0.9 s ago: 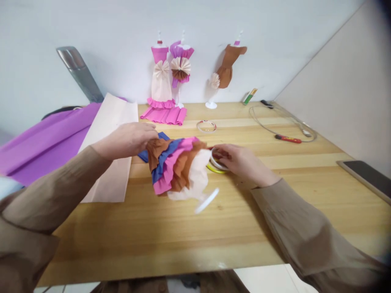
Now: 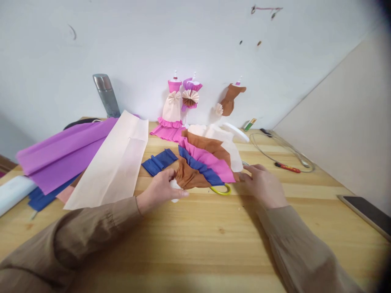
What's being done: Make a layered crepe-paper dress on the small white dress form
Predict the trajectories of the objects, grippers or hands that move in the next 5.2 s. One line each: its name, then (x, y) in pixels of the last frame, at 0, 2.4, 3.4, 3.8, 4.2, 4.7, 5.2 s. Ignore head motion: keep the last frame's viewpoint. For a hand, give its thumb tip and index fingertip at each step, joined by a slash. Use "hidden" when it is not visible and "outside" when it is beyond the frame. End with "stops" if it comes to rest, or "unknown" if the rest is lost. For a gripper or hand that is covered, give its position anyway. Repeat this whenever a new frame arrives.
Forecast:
small white dress form with layered crepe-paper dress: (203, 161) (181, 173) (187, 186) (187, 190) (191, 190) stops
left hand: (190, 193)/(183, 182) (182, 205)/(177, 198) (192, 199)/(165, 206) (194, 204)/(171, 213) (197, 204)/(175, 210) (195, 199)/(171, 209) (196, 206)/(175, 212)
right hand: (240, 170)/(240, 173) (205, 196)/(207, 181) (211, 200)/(216, 200) (212, 198)/(211, 196) (204, 177)/(221, 192) (211, 166)/(210, 173) (202, 181)/(220, 195)

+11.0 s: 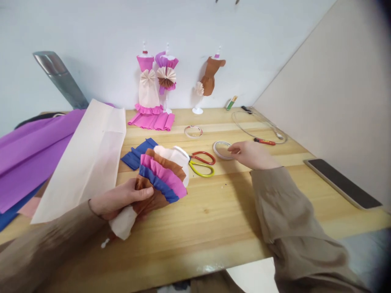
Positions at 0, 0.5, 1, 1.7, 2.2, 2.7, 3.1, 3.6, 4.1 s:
small white dress form with layered crepe-paper dress: (159, 177) (165, 185) (170, 177) stops
white double-sided tape roll: (224, 150) (225, 140) (191, 144) (189, 151) (182, 156) (174, 153) (181, 150) (187, 144) hidden
left hand: (159, 191)/(145, 204) (155, 197)/(161, 176) (163, 152)/(166, 149) (188, 161)/(192, 158) (176, 149)/(183, 136) (179, 157)/(187, 153) (183, 159)/(182, 163) (185, 160)/(181, 167) (194, 176)/(197, 184)
right hand: (235, 155)/(227, 154) (228, 148)/(228, 148) (204, 158)/(204, 160) (202, 166)/(195, 167) (200, 169)/(199, 170) (199, 171)/(197, 171) (203, 168)/(201, 167) (207, 164)/(205, 150) (208, 172)/(203, 169)

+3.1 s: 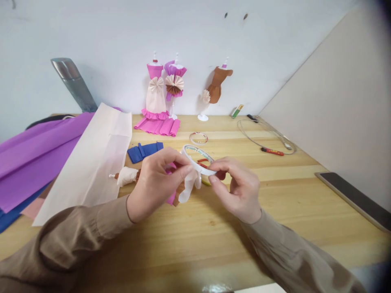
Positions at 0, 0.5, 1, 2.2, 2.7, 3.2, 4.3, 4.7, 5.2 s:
white double-sided tape roll: (199, 160) (210, 154) hidden hidden hidden hidden (222, 132) (221, 127) (262, 137)
scissors with red and yellow handles: (205, 170) (205, 170) (205, 170) (205, 170) (205, 170) (205, 170) (213, 165) (236, 156) (230, 163)
left hand: (191, 166)/(189, 170) (193, 167)/(189, 174) (202, 185)/(207, 194) (210, 192)/(208, 200) (207, 188)/(205, 198) (203, 180)/(202, 190) (183, 148)/(177, 151) (185, 147)/(178, 148) (198, 159)/(185, 165)
right hand: (211, 176)/(209, 175) (216, 173)/(214, 158) (217, 182)/(212, 178) (227, 191)/(222, 190) (229, 184)/(216, 182) (223, 175)/(230, 187) (220, 173)/(214, 161) (233, 167)/(216, 150) (233, 158)/(209, 161)

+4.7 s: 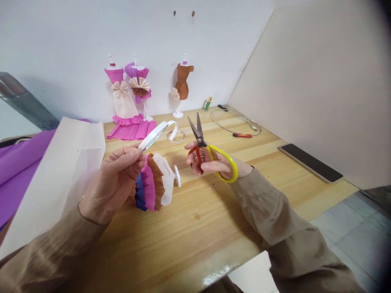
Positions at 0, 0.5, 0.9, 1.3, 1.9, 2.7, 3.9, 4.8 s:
white double-sided tape roll: (153, 137) (172, 145) (166, 145) (166, 146) (158, 142) (167, 147) (160, 148) (195, 155)
scissors with red and yellow handles: (206, 151) (201, 158) (204, 156) (205, 163) (208, 181) (197, 179) (195, 162) (180, 161)
left hand: (148, 154)/(142, 157) (161, 164)/(151, 173) (157, 161)/(147, 170) (156, 161)/(147, 171) (154, 159)/(152, 170) (162, 166)/(156, 180) (163, 162)/(154, 172) (156, 163)/(149, 166)
right hand: (201, 163)/(188, 148) (198, 155)/(183, 161) (194, 151)/(190, 163) unknown

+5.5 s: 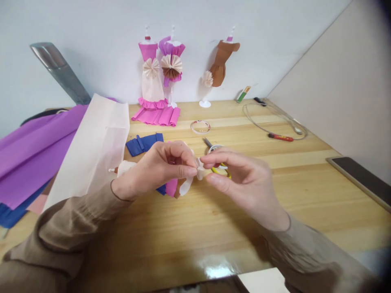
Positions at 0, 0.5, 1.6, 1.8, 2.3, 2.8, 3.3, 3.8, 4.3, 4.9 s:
small white dress form with layered crepe-paper dress: (170, 182) (170, 182) (170, 182) (170, 182) (174, 167) (175, 162) (174, 158) (169, 163) stops
small cut piece of double-sided tape: (199, 169) (201, 172) (196, 160) (195, 161) (197, 160) (191, 162) (185, 170) hidden hidden hidden
left hand: (206, 173)/(193, 174) (204, 171)/(195, 175) (174, 158)/(179, 161) (171, 158)/(175, 164) (183, 160)/(181, 165) (174, 159)/(174, 167) (167, 153)/(181, 151) (166, 151)/(166, 162) (163, 152)/(180, 144) (169, 148)/(180, 143)
right hand: (202, 172)/(201, 165) (207, 177)/(214, 186) (205, 157)/(209, 168) (204, 157)/(208, 169) (209, 158)/(213, 169) (198, 158)/(201, 170) (191, 166)/(194, 177) (207, 165)/(211, 174) (197, 174)/(201, 183) (204, 168)/(209, 176)

